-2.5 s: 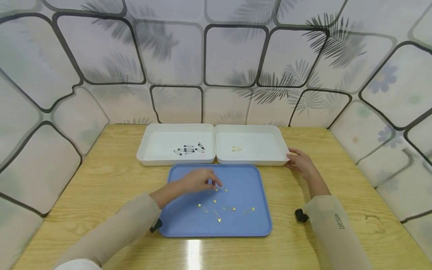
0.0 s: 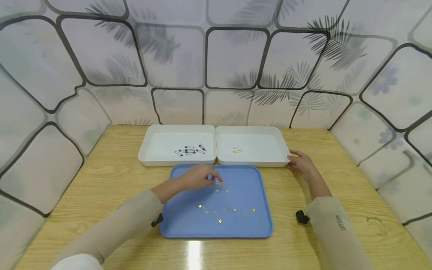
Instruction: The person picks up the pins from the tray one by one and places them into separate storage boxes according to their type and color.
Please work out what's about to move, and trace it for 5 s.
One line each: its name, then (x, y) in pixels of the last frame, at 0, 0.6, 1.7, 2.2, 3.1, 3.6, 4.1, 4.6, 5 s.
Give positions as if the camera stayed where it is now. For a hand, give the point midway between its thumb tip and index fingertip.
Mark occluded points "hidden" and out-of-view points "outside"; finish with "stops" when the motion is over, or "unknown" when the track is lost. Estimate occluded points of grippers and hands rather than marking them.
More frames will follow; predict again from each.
gold safety pin: (219, 184) (228, 169) (234, 150) (236, 152) (241, 154) stops
left hand: (218, 181) (228, 169) (233, 150) (235, 150) (241, 152) (244, 152) (240, 162) (229, 179) (217, 190)

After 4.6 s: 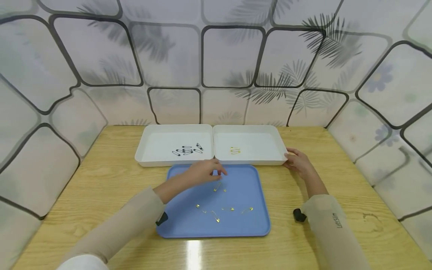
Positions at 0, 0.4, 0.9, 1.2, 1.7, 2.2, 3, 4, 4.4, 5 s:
gold safety pin: (201, 208) (201, 208) (201, 208) (201, 208) (202, 207) (203, 203) (207, 192) (219, 164) (225, 157) (234, 150)
left hand: (224, 176) (211, 186) (202, 200) (201, 204) (202, 206) (202, 202) (205, 190) (218, 165) (224, 157) (232, 149)

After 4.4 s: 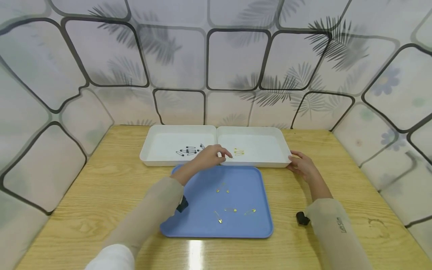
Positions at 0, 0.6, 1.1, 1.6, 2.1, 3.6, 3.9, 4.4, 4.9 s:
gold safety pin: (229, 158) (238, 152) (242, 149) (246, 152) stops
left hand: (228, 158) (236, 150) (242, 148) (246, 150) (247, 151) (240, 154) (237, 163) (228, 180) (224, 203)

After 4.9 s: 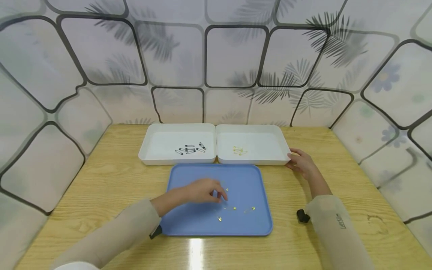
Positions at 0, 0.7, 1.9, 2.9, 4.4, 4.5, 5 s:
gold safety pin: (218, 215) (218, 215) (219, 209) (226, 184) (242, 150) (243, 149) (248, 145)
left hand: (223, 201) (219, 211) (219, 208) (226, 183) (242, 149) (243, 148) (246, 145)

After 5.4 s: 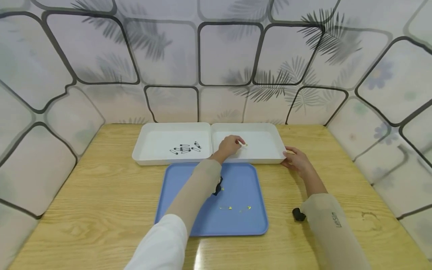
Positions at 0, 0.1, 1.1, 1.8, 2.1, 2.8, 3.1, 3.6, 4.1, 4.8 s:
left hand: (241, 145) (241, 145) (241, 144) (236, 153) (229, 162) (225, 189) (223, 196) (224, 203) (225, 205) (226, 207)

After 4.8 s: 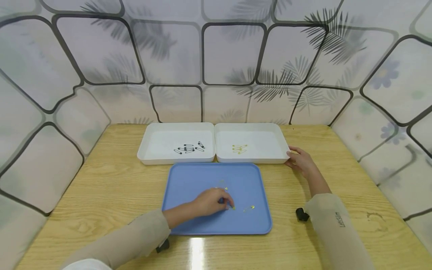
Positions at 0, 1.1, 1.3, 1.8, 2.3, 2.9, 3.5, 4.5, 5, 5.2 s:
gold safety pin: (230, 207) (232, 192) (232, 188) (233, 178) (234, 168) (240, 156) (242, 146) stops
left hand: (230, 207) (231, 189) (232, 185) (233, 176) (234, 167) (241, 155) (241, 146) (246, 146) stops

